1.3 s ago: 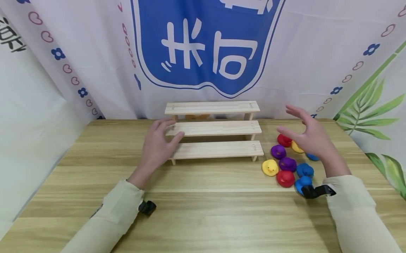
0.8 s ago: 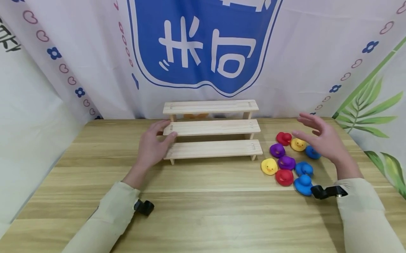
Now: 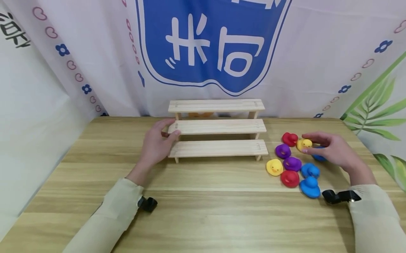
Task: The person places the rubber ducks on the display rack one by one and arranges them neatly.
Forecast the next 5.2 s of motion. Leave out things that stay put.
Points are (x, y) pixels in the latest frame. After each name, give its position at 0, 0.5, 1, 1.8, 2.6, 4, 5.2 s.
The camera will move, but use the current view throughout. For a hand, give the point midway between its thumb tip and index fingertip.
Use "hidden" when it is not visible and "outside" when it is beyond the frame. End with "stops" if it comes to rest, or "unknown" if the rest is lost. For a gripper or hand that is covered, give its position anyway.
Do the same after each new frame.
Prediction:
yellow rubber duck: (304, 145) (304, 145) (304, 145) (306, 136) (292, 127) (252, 113) (213, 106)
right hand: (295, 141) (296, 143) (296, 142) (298, 134) (285, 125) (246, 113) (206, 105)

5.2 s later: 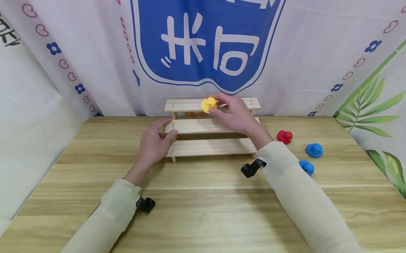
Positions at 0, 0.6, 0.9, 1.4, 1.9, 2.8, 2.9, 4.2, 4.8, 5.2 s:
yellow rubber duck: (209, 105) (196, 104) (189, 102) stops
right hand: (202, 104) (189, 103) (183, 101) (180, 99) (179, 99) (192, 99) (198, 100) (263, 118) (277, 125) (278, 130)

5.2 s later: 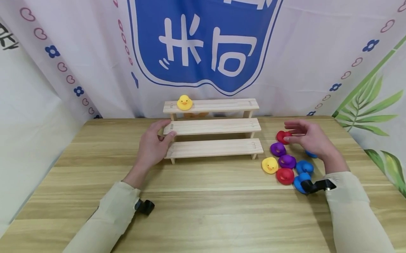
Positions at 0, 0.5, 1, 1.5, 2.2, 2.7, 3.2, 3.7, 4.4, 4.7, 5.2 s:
red rubber duck: (284, 137) (283, 138) (283, 138) (283, 132) (278, 125) (268, 120) (251, 114) (234, 109) (223, 102) (220, 101) (219, 101)
right hand: (277, 130) (277, 136) (277, 139) (276, 130) (271, 123) (261, 120) (244, 114) (228, 109) (216, 102) (213, 101) (212, 101)

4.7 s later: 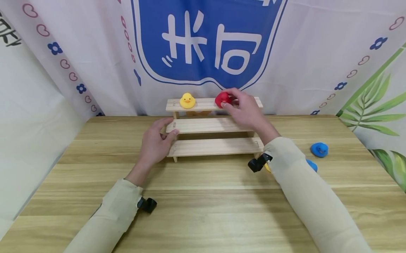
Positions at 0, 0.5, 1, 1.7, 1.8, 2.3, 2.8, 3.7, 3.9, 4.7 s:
right hand: (216, 99) (215, 99) (216, 99) (230, 101) (234, 101) (257, 107) (275, 114) (303, 127) (306, 130) (306, 143)

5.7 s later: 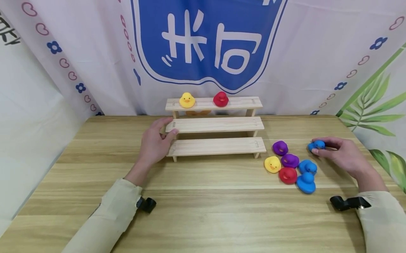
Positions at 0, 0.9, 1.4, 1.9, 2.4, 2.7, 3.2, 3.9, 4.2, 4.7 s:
blue rubber duck: (317, 146) (296, 127) (279, 111) (265, 101) (253, 96) (247, 97) stops
right hand: (305, 144) (288, 127) (272, 110) (257, 100) (246, 96) (241, 97) (240, 98) (251, 100) (261, 109) (271, 123)

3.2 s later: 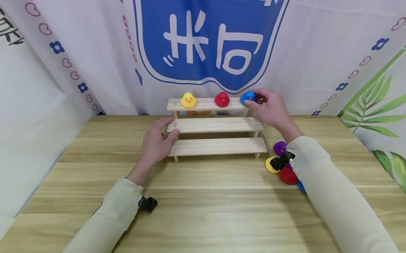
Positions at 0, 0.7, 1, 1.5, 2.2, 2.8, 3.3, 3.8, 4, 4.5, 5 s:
purple rubber duck: (280, 148) (280, 148) (280, 148) (280, 148) (280, 148) (281, 148) (282, 145) (282, 145) (282, 145) (281, 146) (279, 133)
right hand: (241, 98) (252, 100) (262, 110) (272, 123) (274, 138) (275, 142) (274, 142) (273, 142) (273, 142) (273, 143) (271, 132)

